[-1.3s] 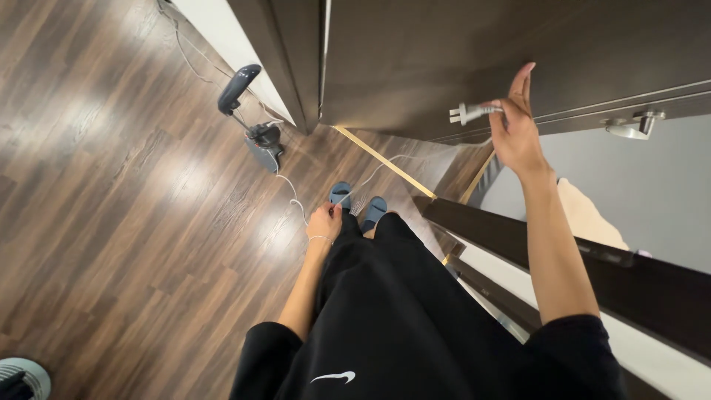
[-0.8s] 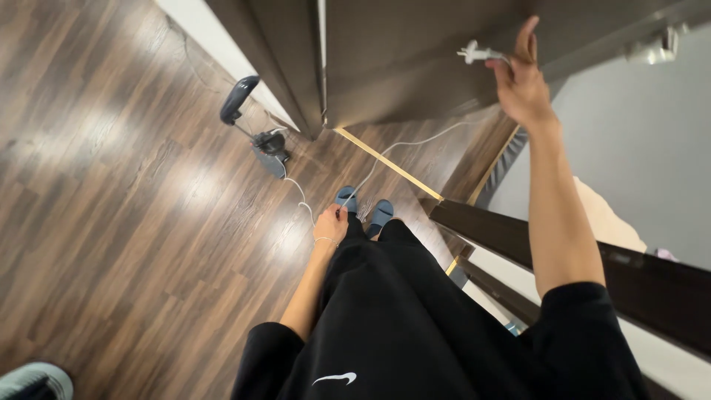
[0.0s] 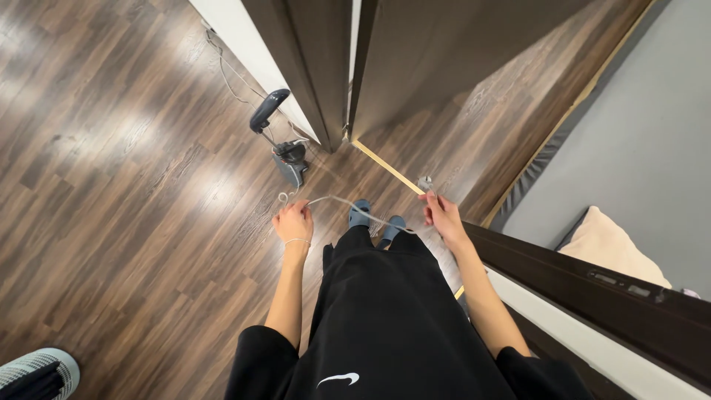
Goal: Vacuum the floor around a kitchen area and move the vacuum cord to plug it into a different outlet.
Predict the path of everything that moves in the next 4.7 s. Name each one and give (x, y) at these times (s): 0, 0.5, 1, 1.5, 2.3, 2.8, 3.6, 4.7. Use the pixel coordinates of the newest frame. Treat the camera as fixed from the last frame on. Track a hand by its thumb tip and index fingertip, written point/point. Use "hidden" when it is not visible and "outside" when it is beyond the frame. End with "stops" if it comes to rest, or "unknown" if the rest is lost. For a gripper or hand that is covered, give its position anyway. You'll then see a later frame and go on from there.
grey power plug with cord: (425, 186) (431, 169) (431, 170) (428, 173) (537, 158) (561, 152) (664, 51) outside
dark brown wooden door: (439, 53) (439, 53) (439, 53) (439, 53) (439, 53) (439, 53) outside outside
left hand: (306, 207)/(306, 203) (233, 135)/(230, 128) (290, 99)/(282, 99) (298, 113)/(298, 112) (302, 113)/(289, 93) (314, 120)/(291, 106) outside outside
right hand: (428, 195)/(418, 202) (434, 181)/(418, 188) (434, 184)/(418, 191) (434, 186)/(418, 191) (558, 171)/(531, 171) (570, 165)/(543, 159) (672, 61)/(643, 63) outside

